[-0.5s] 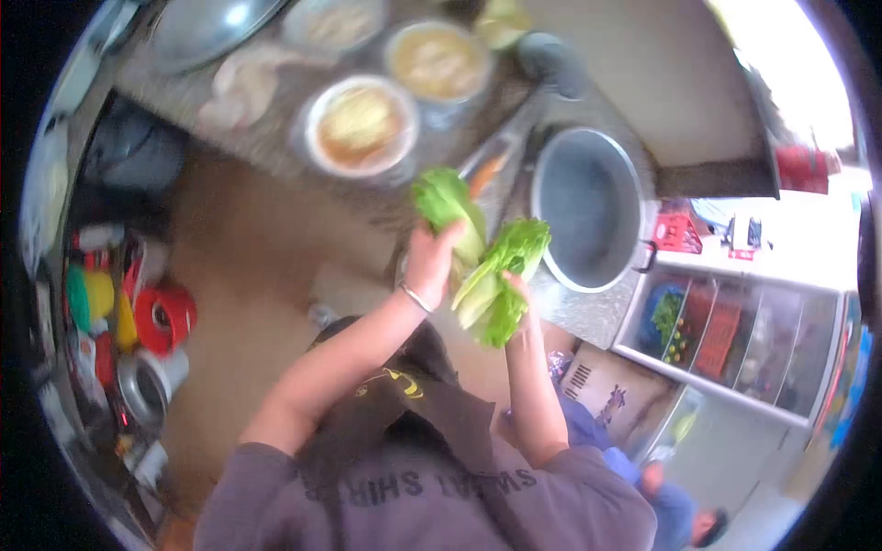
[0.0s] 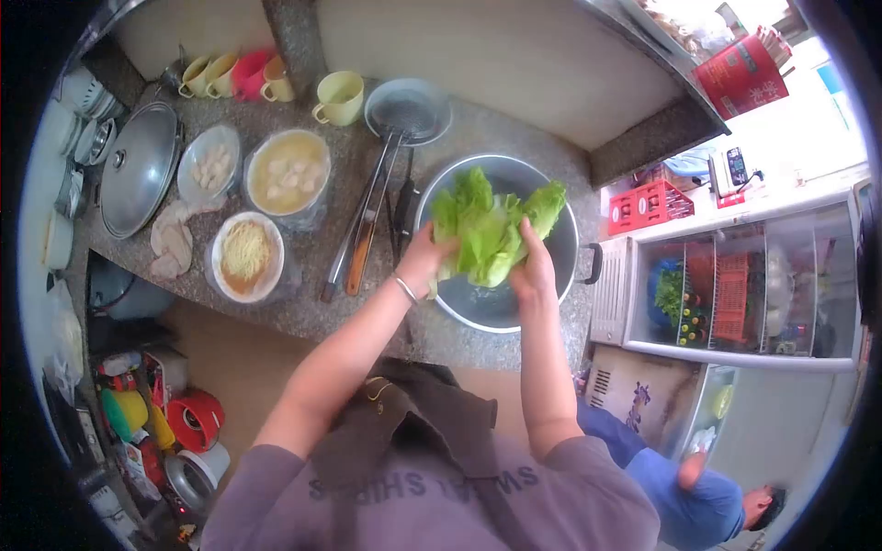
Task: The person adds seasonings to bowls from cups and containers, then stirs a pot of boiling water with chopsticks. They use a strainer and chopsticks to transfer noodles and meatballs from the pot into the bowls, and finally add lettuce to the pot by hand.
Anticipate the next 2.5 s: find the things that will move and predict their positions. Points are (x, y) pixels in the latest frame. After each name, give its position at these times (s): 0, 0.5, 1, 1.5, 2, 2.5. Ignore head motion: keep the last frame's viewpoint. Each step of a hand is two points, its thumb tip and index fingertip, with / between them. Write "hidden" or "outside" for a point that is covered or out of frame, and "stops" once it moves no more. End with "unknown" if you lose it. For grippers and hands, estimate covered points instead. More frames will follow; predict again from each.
bunch of green lettuce leaves: (460, 209) (479, 201) (469, 207) (461, 220) (456, 226) (476, 245)
bunch of green lettuce leaves: (507, 237) (546, 237) (524, 249) stops
left hand: (463, 240)/(458, 219) (480, 229)/(476, 204) (471, 240)/(460, 206) (472, 245)/(459, 209) (473, 251)/(458, 219) (474, 242)/(483, 239)
right hand: (526, 221)/(513, 211) (555, 220)/(538, 208) (523, 227)/(538, 206) (541, 246)/(542, 229) (551, 243)/(560, 226) (489, 265)/(495, 243)

